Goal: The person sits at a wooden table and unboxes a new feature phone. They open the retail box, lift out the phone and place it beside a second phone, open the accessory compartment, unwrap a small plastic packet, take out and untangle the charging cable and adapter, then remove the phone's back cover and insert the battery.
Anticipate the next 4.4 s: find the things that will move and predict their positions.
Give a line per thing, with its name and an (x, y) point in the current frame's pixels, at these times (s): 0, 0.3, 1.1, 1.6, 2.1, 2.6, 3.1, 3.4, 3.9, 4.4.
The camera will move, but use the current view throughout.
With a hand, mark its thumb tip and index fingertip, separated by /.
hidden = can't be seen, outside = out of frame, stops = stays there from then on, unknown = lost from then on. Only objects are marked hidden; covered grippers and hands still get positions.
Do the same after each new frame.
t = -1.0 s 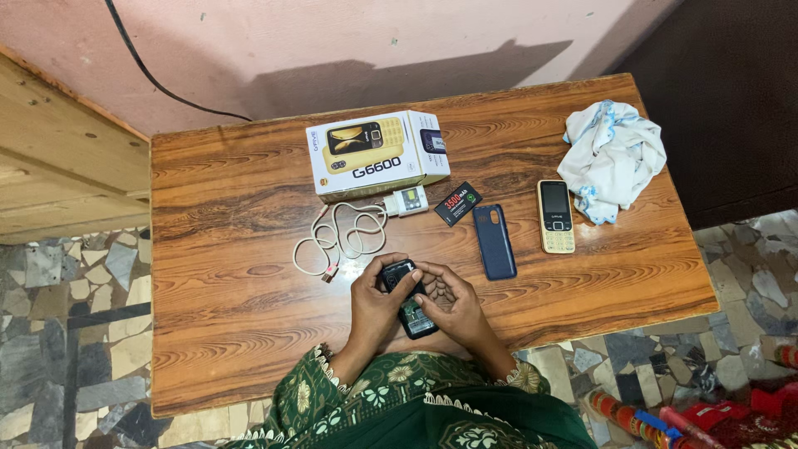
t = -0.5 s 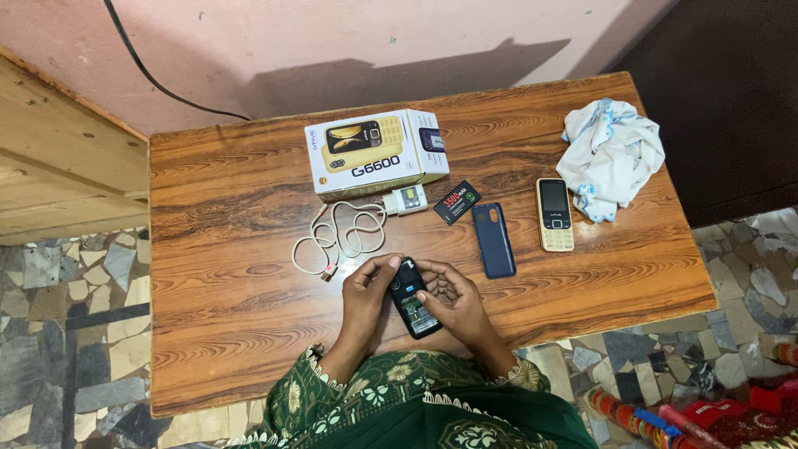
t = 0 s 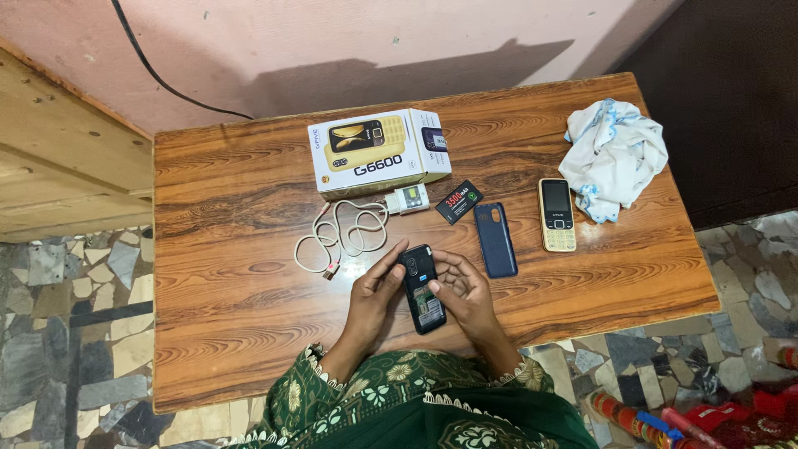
black phone with open back: (423, 289) (428, 286) (428, 269) (424, 266) (415, 266) stops
small white SIM card: hidden hidden hidden hidden (351, 263) (351, 263) (358, 268) (385, 274) (406, 284) (415, 292)
left hand: (399, 268)/(405, 244) (421, 295)/(407, 239) (358, 279)/(360, 267) (367, 287)/(372, 268) (355, 289)/(363, 273) (347, 277)/(350, 270) (353, 281)/(357, 273) (381, 284)/(386, 279) (395, 282)/(400, 284) (403, 286)/(412, 287)
right hand: (430, 284)/(430, 255) (436, 279)/(438, 251) (435, 263)/(439, 242) (431, 261)/(436, 246) (385, 279)/(383, 265) (369, 273)/(373, 270) (380, 276)/(382, 270) (392, 276)/(398, 280) (417, 289)/(413, 275) (420, 290)/(420, 282)

